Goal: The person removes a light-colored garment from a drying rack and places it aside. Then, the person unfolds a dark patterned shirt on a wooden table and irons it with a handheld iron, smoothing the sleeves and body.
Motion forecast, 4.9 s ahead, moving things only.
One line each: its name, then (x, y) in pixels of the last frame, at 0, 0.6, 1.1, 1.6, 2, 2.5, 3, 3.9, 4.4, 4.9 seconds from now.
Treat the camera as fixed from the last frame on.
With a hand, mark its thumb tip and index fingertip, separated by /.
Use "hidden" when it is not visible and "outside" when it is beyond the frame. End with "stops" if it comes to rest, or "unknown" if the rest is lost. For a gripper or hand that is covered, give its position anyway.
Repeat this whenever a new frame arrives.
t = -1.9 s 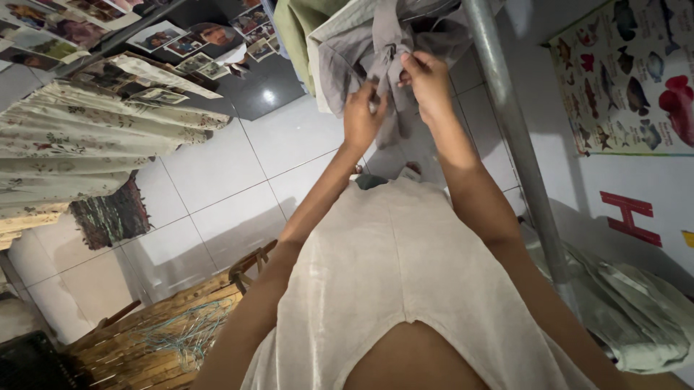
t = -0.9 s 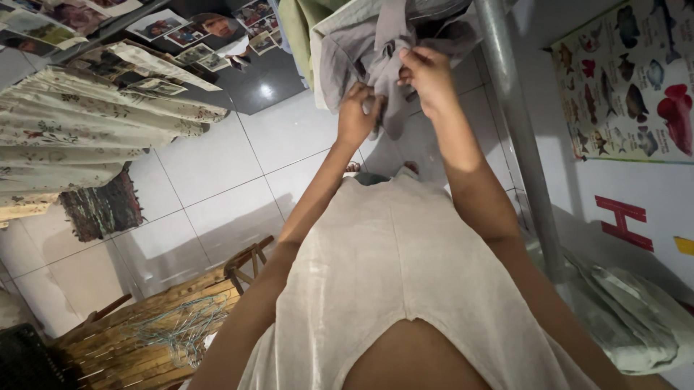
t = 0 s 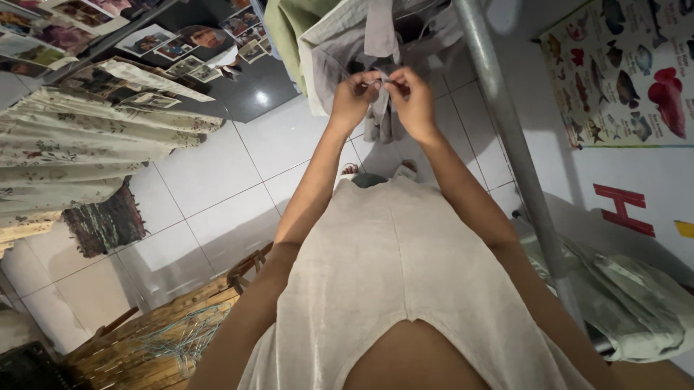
left hand: (378, 85)/(379, 78) (372, 97)/(375, 96) (379, 97)/(377, 96) (378, 95)/(380, 91) (379, 94)/(378, 89) (370, 95)/(371, 91) (369, 93)/(372, 91) (382, 88)/(382, 73) (385, 95)/(374, 85) (380, 78)/(379, 83)
right hand: (386, 84)/(392, 80) (384, 95)/(385, 85) (384, 99)/(387, 96) (387, 92)/(388, 92) (389, 91)/(388, 91) (377, 96)/(385, 91) (375, 95)/(383, 89) (390, 78)/(390, 76) (387, 81)/(390, 77) (385, 89)/(400, 74)

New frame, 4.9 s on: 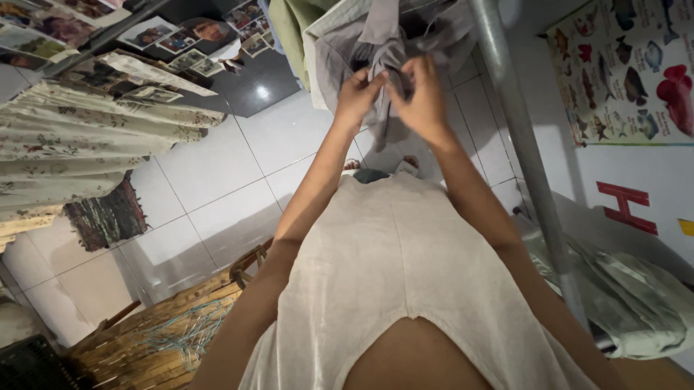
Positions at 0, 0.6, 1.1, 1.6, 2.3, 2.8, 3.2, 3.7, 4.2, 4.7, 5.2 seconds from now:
light gray shirt: (386, 58) (388, 64) (396, 66) (414, 52) (408, 47) (400, 54) (395, 54) (383, 56) (384, 65) (385, 60) (420, 48)
left hand: (385, 74)/(385, 80) (364, 63)/(366, 64) (377, 101)/(374, 94) (361, 39)/(357, 25) (349, 56)/(345, 53) (354, 62)/(348, 62) (346, 68)/(344, 64) (341, 71)/(332, 73) (332, 81)/(320, 77) (336, 75)/(328, 59) (403, 36)/(390, 12)
right hand: (391, 86)/(407, 71) (417, 70)/(413, 70) (422, 88)/(418, 88) (428, 107)/(427, 109) outside (442, 16)/(449, 10) (377, 58)/(405, 43) (395, 25)/(398, 27) (418, 42)/(426, 40) (422, 23)/(443, 14) (453, 40)/(460, 40)

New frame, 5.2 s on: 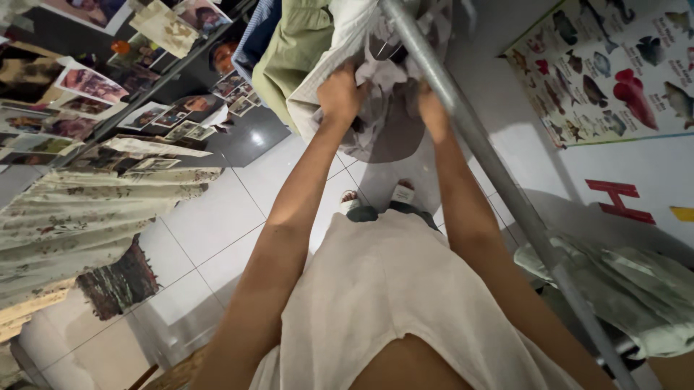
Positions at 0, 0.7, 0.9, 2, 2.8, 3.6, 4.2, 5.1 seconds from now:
light gray shirt: (388, 89) (386, 78) (381, 80) (342, 126) (359, 97) (363, 93) (352, 117) (370, 121)
left hand: (370, 83)/(355, 64) (360, 84)/(357, 60) (363, 95)/(352, 71) (280, 191)/(275, 182) (332, 114)/(327, 92) (344, 109)/(340, 105) (291, 175)/(285, 169) (247, 281)/(247, 281)
right hand: (417, 76)/(424, 75) (371, 99)/(372, 96) (376, 97)/(380, 90) (364, 78)/(375, 72) (413, 37)/(423, 26) (379, 77)/(387, 64) (388, 103)/(386, 94) (326, 130)/(322, 131)

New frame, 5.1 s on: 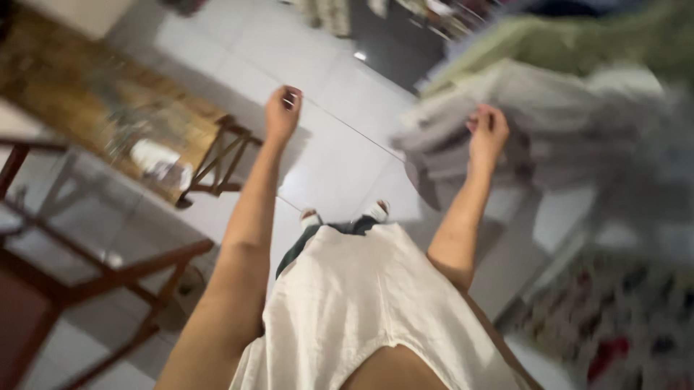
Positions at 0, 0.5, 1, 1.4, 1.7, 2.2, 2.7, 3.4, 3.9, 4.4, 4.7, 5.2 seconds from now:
left hand: (299, 95)/(297, 95) (193, 187)/(192, 185) (35, 339)/(37, 336) (45, 355)/(50, 353) outside (15, 310)/outside outside outside outside outside outside outside
right hand: (484, 109)/(480, 107) (338, 126)/(335, 125) (65, 204)/(59, 195) outside outside outside outside outside outside outside outside outside

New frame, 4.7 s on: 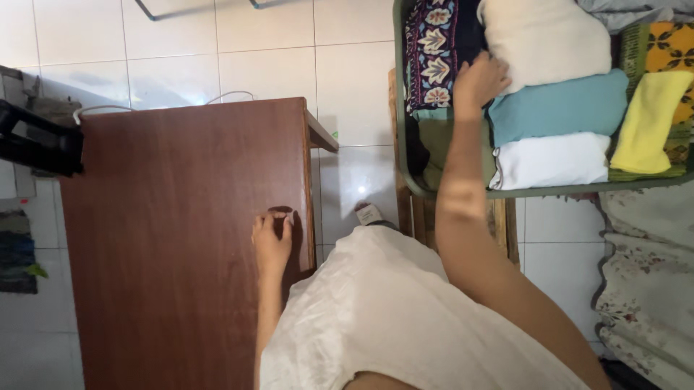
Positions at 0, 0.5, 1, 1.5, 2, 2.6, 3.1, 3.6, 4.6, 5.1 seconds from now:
navy floral patterned shirt: (442, 54) (399, 95) (347, 122) (313, 145) (191, 288) outside (205, 346) (207, 343) (209, 349) (214, 344)
left hand: (286, 220)/(282, 217) (267, 160)/(304, 158) (282, 151)/(280, 144) (211, 194)/(228, 191) outside outside outside (216, 384)/(212, 386) (229, 278)/(232, 272) (211, 389)/(212, 379)
right hand: (466, 64)/(480, 58) (305, 194)/(303, 183) (377, 134)/(375, 114) (373, 99)/(381, 90) (306, 56)/(304, 51) (75, 187)/(64, 171) (234, 222)/(228, 221) (225, 238)/(219, 229) (222, 314)/(222, 307) (241, 259)/(240, 244)

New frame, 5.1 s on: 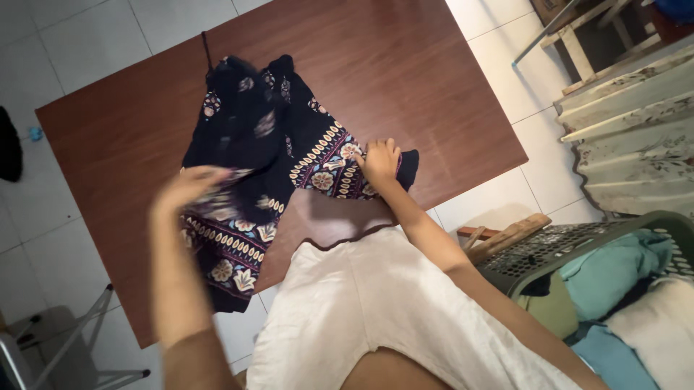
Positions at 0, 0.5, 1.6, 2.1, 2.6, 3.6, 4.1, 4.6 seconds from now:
navy floral patterned shirt: (266, 163) (250, 178) (279, 188) (308, 176) (310, 159) (314, 127) (315, 160) (306, 160)
right hand: (354, 155)/(368, 148) (401, 86)/(414, 81) (460, 92)/(446, 88) (507, 78)/(500, 74) (545, 62)/(547, 53) outside (420, 102)/(427, 75) (407, 119)/(407, 87)

